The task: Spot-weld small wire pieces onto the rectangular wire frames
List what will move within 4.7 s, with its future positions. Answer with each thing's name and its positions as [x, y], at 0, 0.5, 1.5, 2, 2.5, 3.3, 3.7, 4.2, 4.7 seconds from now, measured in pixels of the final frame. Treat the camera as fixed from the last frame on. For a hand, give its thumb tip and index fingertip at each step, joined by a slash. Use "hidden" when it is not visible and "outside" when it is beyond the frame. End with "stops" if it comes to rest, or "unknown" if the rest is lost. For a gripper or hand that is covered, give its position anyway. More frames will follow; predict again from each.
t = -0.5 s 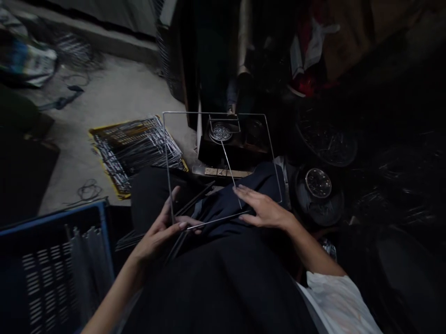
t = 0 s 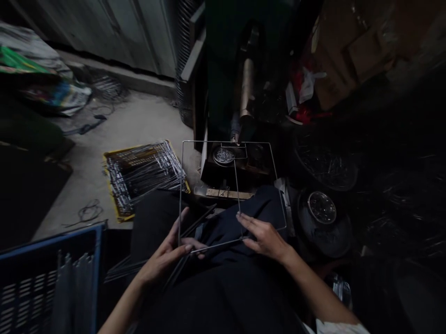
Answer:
rectangular wire frame: [231, 193] [232, 193] [232, 183] [231, 180] [231, 179] [231, 179] [231, 176] [231, 132] [229, 117]
straight wire rod: [238, 190] [239, 190] [240, 180] [240, 175] [239, 177] [239, 175] [239, 174] [237, 140] [234, 122]
left hand: [192, 243]/[185, 214] [193, 238]/[186, 212] [192, 225]/[186, 199] [193, 219]/[187, 195] [194, 218]/[186, 196] [195, 217]/[186, 196] [196, 216]/[188, 193] [199, 165]/[194, 143] [198, 145]/[192, 126]
right hand: [246, 240]/[236, 216] [247, 239]/[238, 216] [245, 227]/[237, 205] [245, 222]/[237, 201] [244, 222]/[237, 201] [244, 221]/[238, 199] [244, 221]/[237, 198] [242, 170]/[240, 152] [245, 149]/[245, 133]

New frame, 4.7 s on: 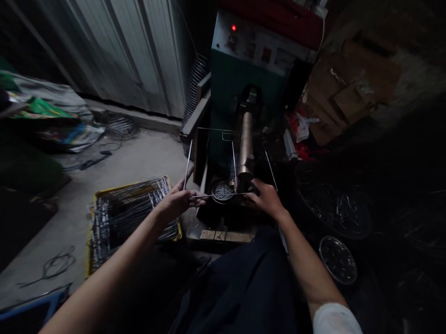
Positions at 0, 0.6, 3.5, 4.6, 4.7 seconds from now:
rectangular wire frame: [230, 163] [230, 162] hidden [223, 234] [220, 232]
small bent wire piece: hidden hidden [301, 266] [268, 241] [254, 232]
right hand: [246, 194]/[246, 178] [246, 194]/[248, 174] [298, 268]/[295, 265] [269, 235]/[272, 238] [257, 222]/[260, 227]

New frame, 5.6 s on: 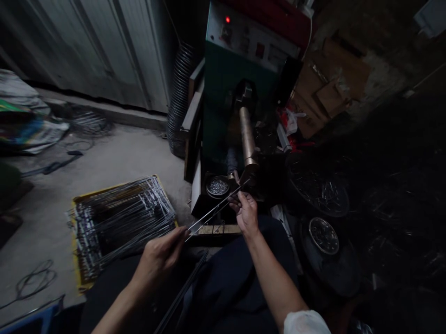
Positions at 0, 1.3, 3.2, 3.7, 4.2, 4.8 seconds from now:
rectangular wire frame: [215, 210] [215, 207] hidden hidden hidden [236, 200]
short metal pin: hidden hidden hidden hidden [316, 215] [236, 202]
left hand: [189, 236]/[191, 234] [188, 224]/[187, 229] unknown
right hand: [239, 192]/[239, 193] [242, 187]/[241, 190] [315, 234]/[314, 231] [329, 234]/[329, 233] [309, 212]/[307, 215] [236, 201]/[236, 205]

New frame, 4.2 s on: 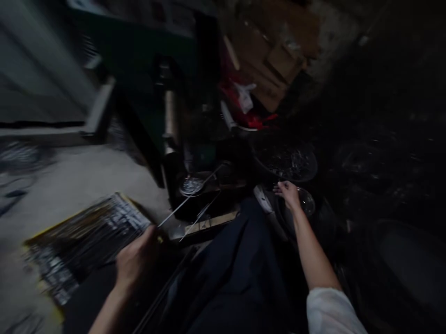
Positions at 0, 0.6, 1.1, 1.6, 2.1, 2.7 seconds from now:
rectangular wire frame: hidden [186, 197] [190, 187] [189, 181] [189, 181] [194, 180]
short metal pin: [279, 186] [177, 200] [180, 190] [179, 184] [180, 182] [190, 178]
right hand: [272, 184]/[273, 188] [175, 199]/[180, 202] [177, 191]/[182, 195] [177, 186]/[181, 187] [179, 184]/[182, 188] [189, 178]/[191, 182]

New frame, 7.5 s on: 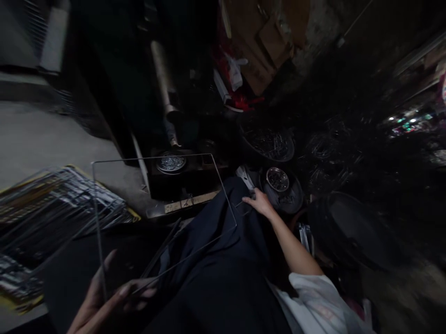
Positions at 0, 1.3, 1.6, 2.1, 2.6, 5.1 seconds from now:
rectangular wire frame: [160, 213] [198, 212] [198, 208] [202, 206] [205, 202] [173, 213]
U-shaped wire piece: [247, 208] [195, 167] [194, 162] [195, 158] [197, 154] [173, 162]
left hand: [140, 281]/[118, 254] [171, 266]/[160, 244] [172, 265]/[160, 241] [173, 264]/[161, 239] [176, 260]/[163, 235] unknown
right hand: [247, 198]/[252, 194] [198, 154]/[202, 158] [196, 148]/[201, 153] [198, 142]/[203, 147] [200, 140]/[205, 145] [213, 136]/[215, 140]

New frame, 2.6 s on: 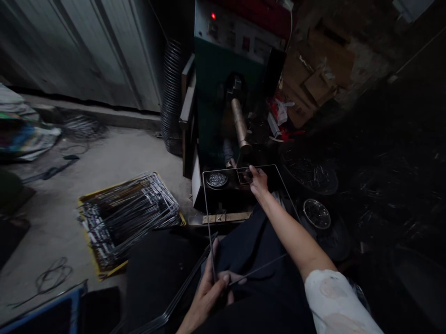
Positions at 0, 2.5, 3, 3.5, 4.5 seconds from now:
rectangular wire frame: [249, 221] [223, 226] [226, 225] [229, 225] [236, 214]
U-shaped wire piece: [245, 176] [228, 181] [229, 180] [230, 178] [234, 172]
right hand: [250, 165]/[253, 169] [262, 163]/[262, 166] [304, 228]/[309, 229] [307, 231]/[305, 228] [258, 258]/[244, 232]

